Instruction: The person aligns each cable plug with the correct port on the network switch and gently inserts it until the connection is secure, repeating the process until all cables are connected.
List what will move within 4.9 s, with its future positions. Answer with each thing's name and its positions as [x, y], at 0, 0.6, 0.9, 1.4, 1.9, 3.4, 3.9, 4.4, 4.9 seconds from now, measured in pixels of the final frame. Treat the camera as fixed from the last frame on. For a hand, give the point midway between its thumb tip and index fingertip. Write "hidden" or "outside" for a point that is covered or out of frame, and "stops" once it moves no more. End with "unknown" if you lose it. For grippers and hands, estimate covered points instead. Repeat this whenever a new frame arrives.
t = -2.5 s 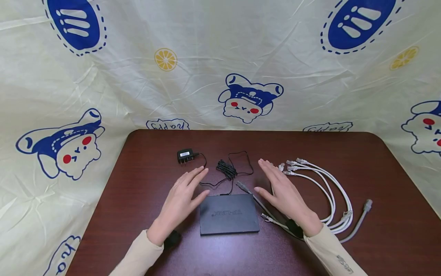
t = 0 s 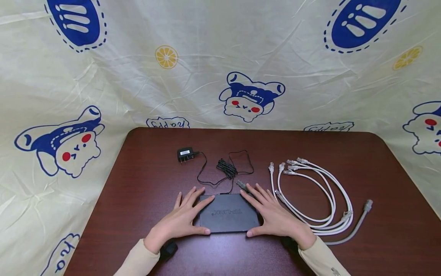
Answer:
dark gray network switch: [229, 213] [228, 212] [228, 213] [228, 212] [229, 205] [228, 191] [230, 196] [228, 202] [228, 195]
left hand: [220, 211] [221, 211] [221, 211] [219, 210] [219, 198] [214, 177] [215, 178] [217, 178] [216, 170]

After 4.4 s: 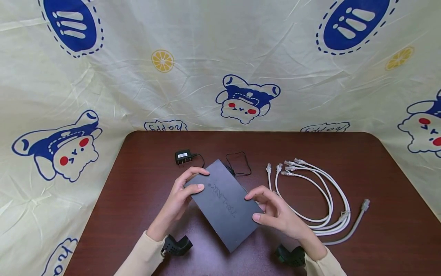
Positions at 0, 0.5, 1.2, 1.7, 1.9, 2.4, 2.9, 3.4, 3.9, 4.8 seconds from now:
dark gray network switch: [225, 203] [225, 196] [224, 185] [220, 185] [220, 185] [216, 186] [205, 184] [193, 184] [190, 186] [189, 189]
left hand: [214, 179] [213, 171] [223, 175] [222, 173] [222, 173] [218, 173] [208, 173] [197, 174] [194, 175] [193, 179]
right hand: [257, 206] [256, 204] [248, 201] [245, 202] [243, 204] [238, 204] [244, 190] [248, 186] [245, 187] [238, 193]

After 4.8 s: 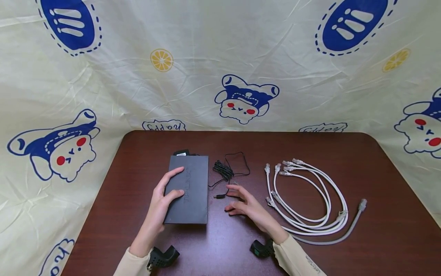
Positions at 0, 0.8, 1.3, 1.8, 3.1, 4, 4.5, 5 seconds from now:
dark gray network switch: [187, 189] [190, 191] [193, 193] [196, 195] [202, 198] [203, 199] [203, 197] [199, 196]
left hand: [191, 179] [194, 181] [197, 182] [200, 184] [206, 187] stops
right hand: [236, 193] [240, 188] [245, 185] [247, 181] [240, 170] [239, 170] [240, 170] [250, 170]

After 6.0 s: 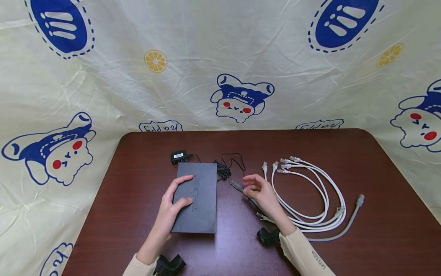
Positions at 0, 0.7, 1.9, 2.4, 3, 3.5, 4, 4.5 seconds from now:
gray ethernet cable: [308, 239] [304, 239] [321, 236] [325, 231] [318, 215] [314, 212] stops
right hand: [251, 184] [252, 190] [260, 173] [261, 171] [251, 177] [243, 179] stops

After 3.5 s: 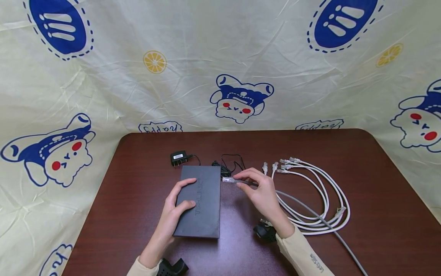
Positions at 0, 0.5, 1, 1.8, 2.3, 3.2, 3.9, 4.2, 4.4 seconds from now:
right hand: [243, 180] [241, 179] [239, 180] [237, 180] [238, 181] [268, 173] [288, 170] [293, 170] [294, 171]

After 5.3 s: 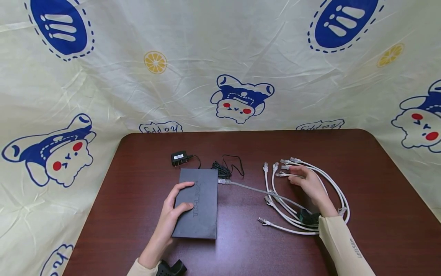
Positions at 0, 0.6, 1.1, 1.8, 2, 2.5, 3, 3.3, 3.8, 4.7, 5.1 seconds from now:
white ethernet cable: [298, 215] [295, 213] [298, 215] [297, 226] [292, 227] [286, 225] [310, 205] [303, 214] [292, 218] [287, 221] [286, 221]
right hand: [296, 172] [294, 173] [295, 169] [289, 166] [285, 167] [277, 168] [264, 170] [256, 174] [242, 180] [238, 182] [238, 184]

